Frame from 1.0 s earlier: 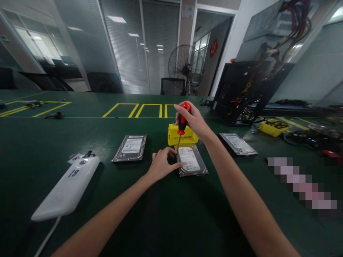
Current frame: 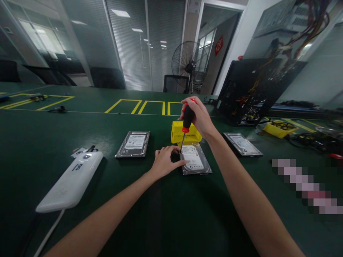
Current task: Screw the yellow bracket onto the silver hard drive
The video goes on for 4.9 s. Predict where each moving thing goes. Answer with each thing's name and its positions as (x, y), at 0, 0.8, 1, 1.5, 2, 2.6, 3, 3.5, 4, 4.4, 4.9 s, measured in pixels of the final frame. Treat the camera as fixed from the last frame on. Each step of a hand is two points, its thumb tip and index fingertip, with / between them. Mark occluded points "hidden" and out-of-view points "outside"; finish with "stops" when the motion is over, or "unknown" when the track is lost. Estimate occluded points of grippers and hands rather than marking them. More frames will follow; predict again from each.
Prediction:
right hand: (189, 99)/(184, 103) (184, 101)/(184, 104) (182, 102)/(185, 104) (179, 105)/(186, 104) (178, 107)/(184, 106) (182, 102)/(186, 105) (185, 100)/(183, 105) (191, 98)/(182, 103) (183, 102)/(184, 106) (183, 98)/(180, 108) (186, 100)/(179, 103)

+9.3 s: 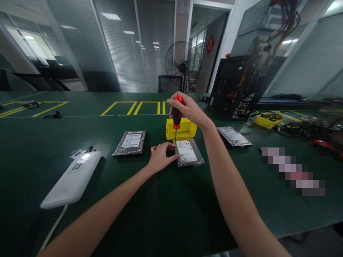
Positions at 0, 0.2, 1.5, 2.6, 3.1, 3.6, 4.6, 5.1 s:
left hand: (181, 155)/(174, 149) (181, 155)/(174, 148) (181, 155)/(174, 148) (187, 170)/(178, 139) (187, 169)/(177, 141) (187, 167)/(178, 140) stops
right hand: (169, 100)/(172, 103) (169, 97)/(171, 106) (176, 94)/(174, 103) (173, 98)/(171, 102) stops

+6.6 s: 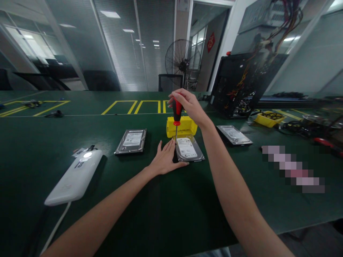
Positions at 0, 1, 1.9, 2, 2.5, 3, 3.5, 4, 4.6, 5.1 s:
right hand: (173, 91)/(170, 97) (173, 95)/(171, 96) (180, 94)/(181, 99) (178, 95)/(179, 99) (179, 91)/(172, 98) (173, 96)/(173, 99) (178, 92)/(174, 101) (172, 97)/(174, 102) (178, 92)/(175, 103) (172, 98)/(174, 101)

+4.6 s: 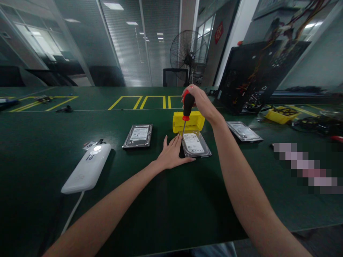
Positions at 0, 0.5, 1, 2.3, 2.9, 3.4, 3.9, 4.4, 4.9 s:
right hand: (188, 84)/(183, 96) (181, 90)/(182, 94) (179, 89)/(180, 95) (182, 88)/(186, 93) (182, 93)/(180, 94) (180, 94)/(183, 93) (182, 94)/(182, 89) (182, 89)/(181, 90) (183, 88)/(181, 89)

